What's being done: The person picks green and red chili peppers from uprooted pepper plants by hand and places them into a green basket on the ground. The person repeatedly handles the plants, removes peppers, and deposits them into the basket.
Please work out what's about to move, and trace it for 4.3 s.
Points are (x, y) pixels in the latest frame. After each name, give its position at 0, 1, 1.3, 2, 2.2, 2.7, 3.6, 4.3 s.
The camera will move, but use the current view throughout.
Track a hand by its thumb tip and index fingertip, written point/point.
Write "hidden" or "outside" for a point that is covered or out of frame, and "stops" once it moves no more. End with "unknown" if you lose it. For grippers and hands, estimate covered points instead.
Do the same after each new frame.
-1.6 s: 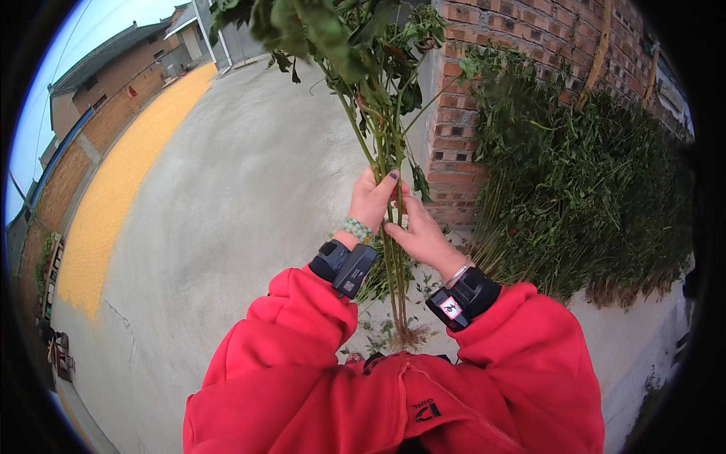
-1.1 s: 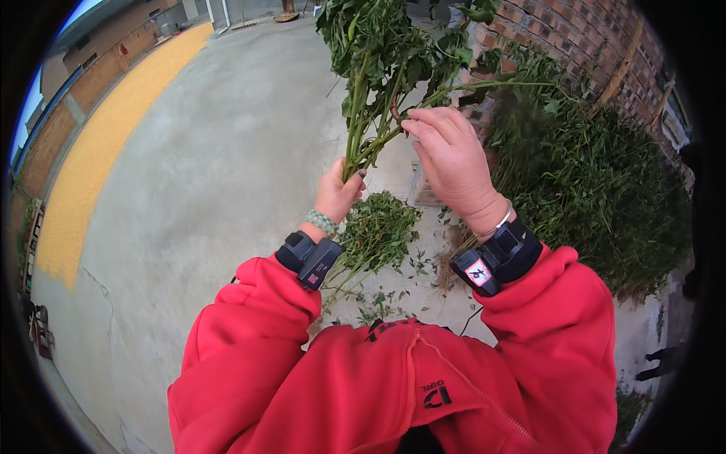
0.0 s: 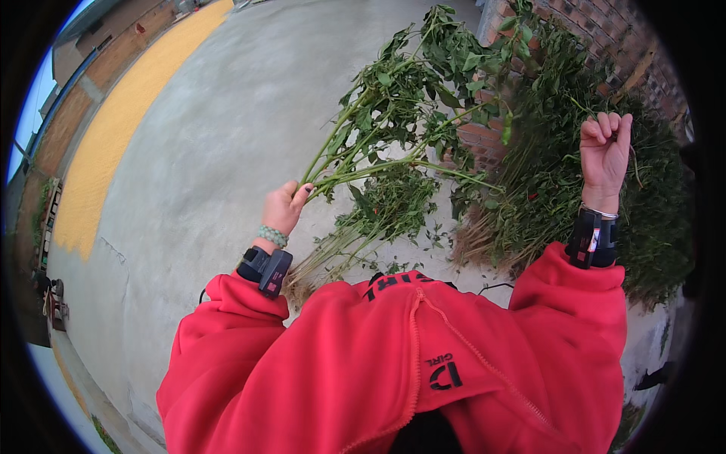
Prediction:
uprooted pepper plant: (386, 125) (426, 143) (426, 148) (420, 161) (412, 153) (372, 148) (353, 149) (371, 169)
handful of green and red chili peppers: hidden hidden hidden hidden hidden (543, 190) (517, 180) (434, 150)
left hand: (310, 185)/(296, 200) (320, 191)/(311, 203) (323, 194)/(313, 206) (314, 205)/(307, 218) (311, 212)/(305, 224) (303, 215)/(301, 231) (309, 215)/(303, 215) (320, 223)/(317, 219)
right hand: (628, 114)/(616, 129) (454, 121)/(444, 123) (454, 119)/(443, 116) (467, 149)/(449, 149) (477, 148)/(461, 158) (541, 183)/(536, 170) (492, 163)/(494, 184) (417, 156)/(424, 156)

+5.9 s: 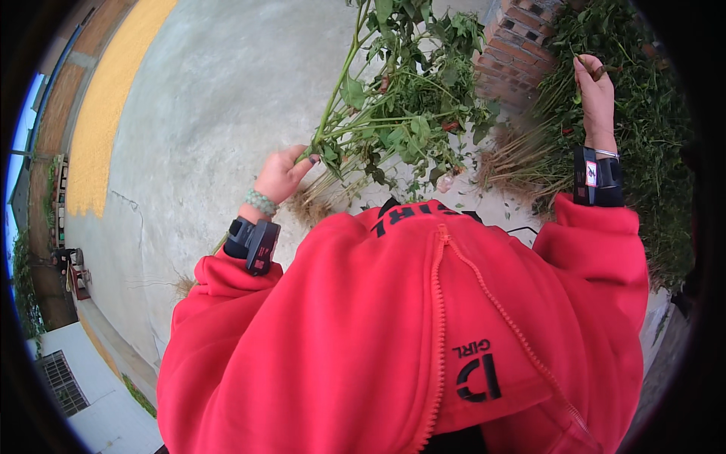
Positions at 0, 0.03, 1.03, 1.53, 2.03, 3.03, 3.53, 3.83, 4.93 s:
uprooted pepper plant: (380, 102) (380, 99) (307, 61) (338, 74) (349, 76) (353, 71) (352, 70) (354, 71) (369, 74)
handful of green and red chili peppers: (591, 77) (593, 81) (549, 132) (469, 24) (498, 39) (499, 91) (511, 106) (528, 115) (503, 127)
left hand: (314, 158)/(310, 158) (313, 158)/(309, 161) (271, 145)/(281, 151) (280, 154)/(290, 164) (281, 155)/(291, 163) (289, 152)/(296, 162) (289, 153)/(296, 164) (289, 154)/(296, 164) (299, 156)/(305, 171)
right hand: (563, 59)/(562, 57) (570, 63)/(566, 61) (536, 106)/(536, 112) (439, 28)/(449, 26) (496, 38)/(500, 32) (481, 77)/(474, 68) (479, 85)/(486, 94) (501, 90)/(500, 96) (482, 105)/(473, 100)

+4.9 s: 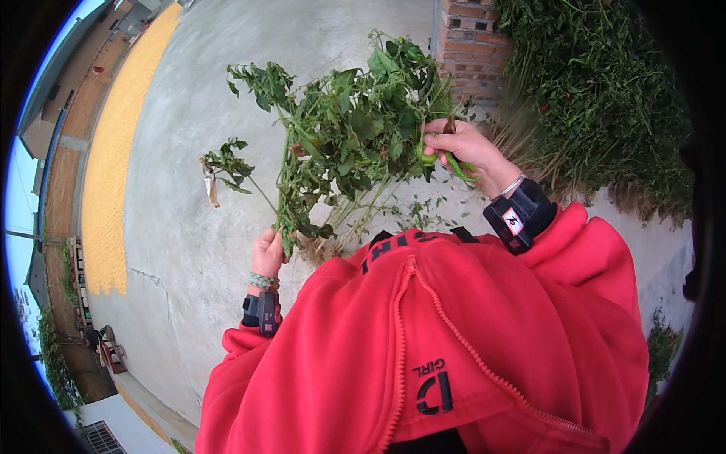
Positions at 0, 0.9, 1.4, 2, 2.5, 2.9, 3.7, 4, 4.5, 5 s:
uprooted pepper plant: (323, 136) (324, 144) (299, 141) (304, 142) (314, 140) (316, 137) (296, 137) (303, 139) (316, 155) (361, 154)
handful of green and red chili peppers: (454, 153) (489, 157) (529, 148) (503, 159) (487, 162) (470, 163) (488, 162) (489, 168) (588, 169) (443, 198)
left hand: (282, 227)/(290, 239) (277, 230)/(285, 237) (272, 229)/(280, 237) (275, 228)/(286, 238) (280, 231)/(290, 243) (282, 231)/(292, 241) (273, 229)/(282, 241) (275, 228)/(283, 239) (261, 225)/(269, 229) (397, 193)/(401, 171)
right hand: (426, 140)/(419, 135) (462, 157)/(456, 143) (509, 141)/(500, 135) (492, 151)/(482, 143) (464, 152)/(465, 144) (444, 150)/(437, 136) (473, 143)/(466, 148) (476, 148)/(466, 154) (579, 163)/(577, 159) (440, 203)/(448, 195)

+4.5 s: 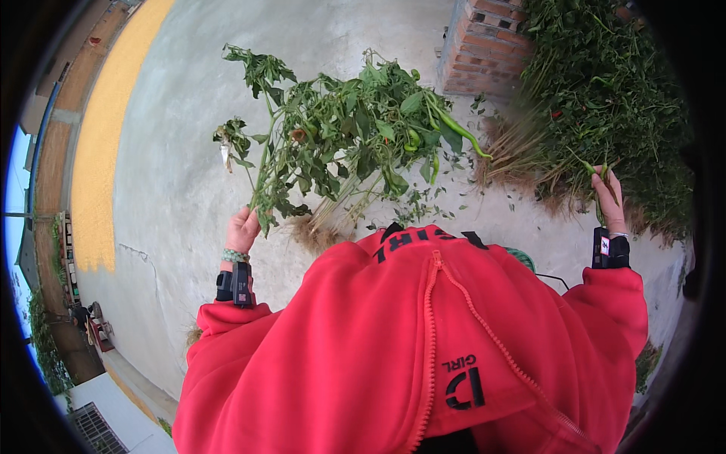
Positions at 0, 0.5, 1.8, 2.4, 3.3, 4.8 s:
uprooted pepper plant: (318, 136) (369, 141) stops
handful of green and red chili peppers: (599, 184) (457, 197) hidden hidden hidden hidden
green plastic basket: (520, 259) (520, 259) (509, 280) (531, 288) (572, 283) hidden
left hand: (259, 209)/(267, 213) (409, 187)/(415, 164) (445, 262)/(447, 254) (476, 247)/(478, 243) (522, 289)/(523, 280) (491, 312)/(489, 305)
right hand: (591, 176)/(589, 172) (454, 202)/(462, 194) (503, 297)/(506, 294) (547, 301)/(549, 305) (572, 274)/(570, 271) (545, 173)/(545, 176)

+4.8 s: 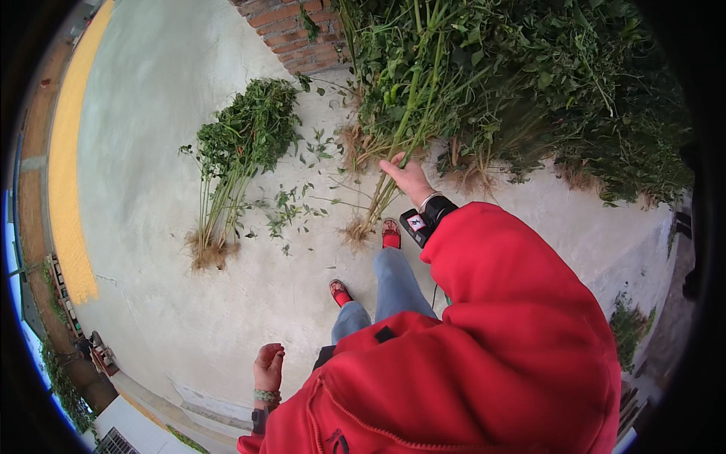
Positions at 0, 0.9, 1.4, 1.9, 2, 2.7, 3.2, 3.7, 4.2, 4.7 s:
uprooted pepper plant: (420, 91) (313, 132) hidden (119, 199) (124, 203) (97, 294) (139, 310) (122, 267) (165, 262) (160, 338)
left hand: (280, 353)/(278, 345) (234, 318)/(218, 306) (176, 402)/(170, 401) (191, 399)/(186, 400) (198, 396)/(193, 396) (209, 388)/(201, 379) (192, 389)/(147, 372) (185, 347)/(171, 341) (203, 359)/(195, 353) (211, 365)/(205, 359)
right hand: (381, 164)/(390, 166) (311, 271)/(300, 219) unknown

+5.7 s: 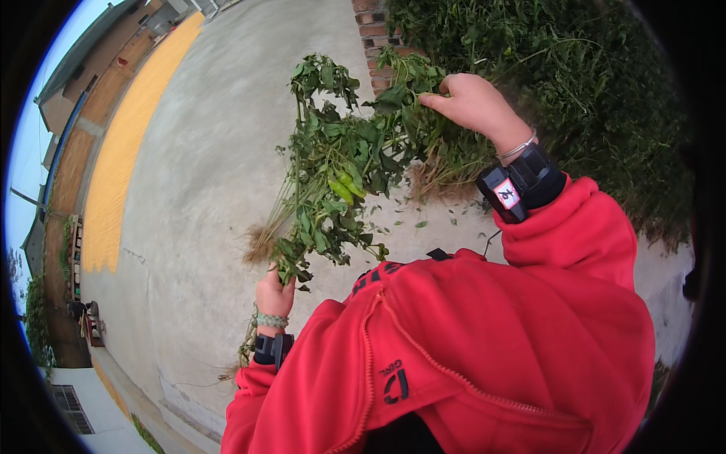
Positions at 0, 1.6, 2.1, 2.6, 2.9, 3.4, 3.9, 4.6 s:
uprooted pepper plant: (340, 165) (314, 158) (322, 151) (323, 151) (325, 152) (319, 153) (306, 165) (266, 156)
handful of green chili peppers: hidden (503, 167) (481, 167) (494, 182) (480, 163) (452, 144) (485, 152) (527, 165)
left hand: (292, 276)/(284, 266) (293, 277)/(291, 270) (299, 277)/(297, 270) (300, 277)/(298, 268) (301, 279)/(300, 268) (302, 281)/(300, 270) (276, 288)/(274, 280) (270, 280)/(269, 280)
right hand: (430, 98)/(448, 93) (500, 125)/(491, 121) (467, 126)/(460, 133) (473, 141)/(470, 134) (463, 126)/(458, 114) (449, 121)/(432, 114) (480, 130)/(485, 123) (520, 159)/(514, 162)

